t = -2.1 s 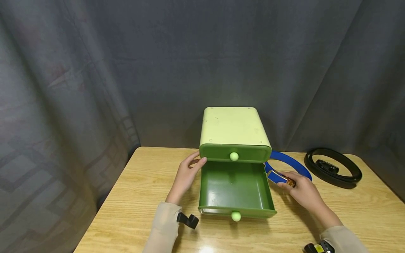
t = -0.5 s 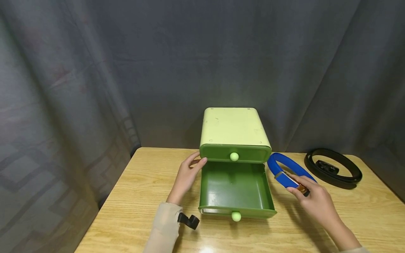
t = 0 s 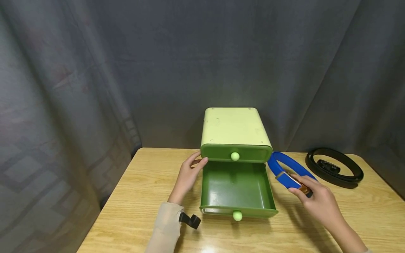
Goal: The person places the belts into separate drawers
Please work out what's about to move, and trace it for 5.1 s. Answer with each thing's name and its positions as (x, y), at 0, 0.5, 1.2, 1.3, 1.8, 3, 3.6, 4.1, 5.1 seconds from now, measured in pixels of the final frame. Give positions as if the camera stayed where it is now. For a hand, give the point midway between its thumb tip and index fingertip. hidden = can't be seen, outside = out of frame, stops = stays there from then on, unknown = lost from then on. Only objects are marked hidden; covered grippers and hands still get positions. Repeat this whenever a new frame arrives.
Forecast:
blue belt with gold buckle: (292, 174) (293, 176) (295, 179) (295, 179) (296, 182) (299, 188) (296, 192) (291, 193) (279, 194)
right hand: (294, 184) (296, 188) (298, 193) (299, 193) (300, 197) (301, 206) (300, 214) (296, 217) (285, 219)

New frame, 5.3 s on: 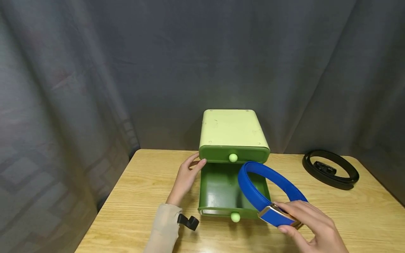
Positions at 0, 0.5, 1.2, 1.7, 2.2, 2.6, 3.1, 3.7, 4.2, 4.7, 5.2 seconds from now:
blue belt with gold buckle: (273, 195) (267, 194) (258, 194) (249, 196) (243, 191) (240, 189) (237, 187) (234, 186) (233, 184) stops
right hand: (279, 220) (272, 218) (261, 219) (254, 219) (250, 211) (248, 209) (246, 206) (243, 204) (243, 201) (242, 200) (240, 199)

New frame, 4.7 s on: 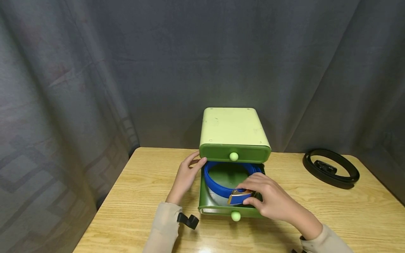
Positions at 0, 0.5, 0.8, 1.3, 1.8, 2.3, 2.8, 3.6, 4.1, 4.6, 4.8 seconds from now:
right hand: (242, 199) (241, 198) (241, 198) (240, 201) (241, 201) (241, 203) (241, 204) (246, 201) (251, 195) stops

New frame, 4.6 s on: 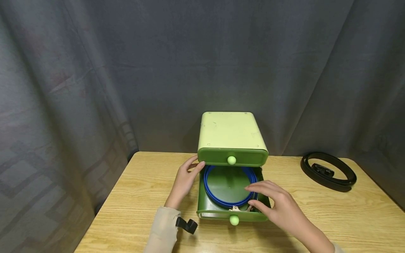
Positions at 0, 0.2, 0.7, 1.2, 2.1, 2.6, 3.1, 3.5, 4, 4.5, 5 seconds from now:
right hand: (250, 200) (251, 200) (252, 203) (254, 210) (249, 230) (244, 233) (241, 229) (238, 228) (236, 226) stops

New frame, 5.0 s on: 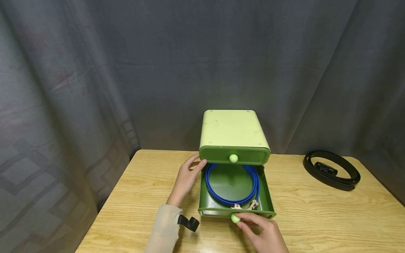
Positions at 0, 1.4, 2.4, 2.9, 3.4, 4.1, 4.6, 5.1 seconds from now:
right hand: (238, 223) (238, 216) (237, 213) (237, 210) (237, 208) (237, 206) stops

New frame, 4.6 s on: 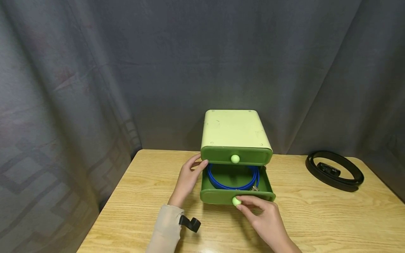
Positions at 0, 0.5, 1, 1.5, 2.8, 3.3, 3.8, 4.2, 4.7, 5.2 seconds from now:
right hand: (239, 205) (238, 204) (238, 203) (238, 202) (238, 198) (238, 197) (237, 196) stops

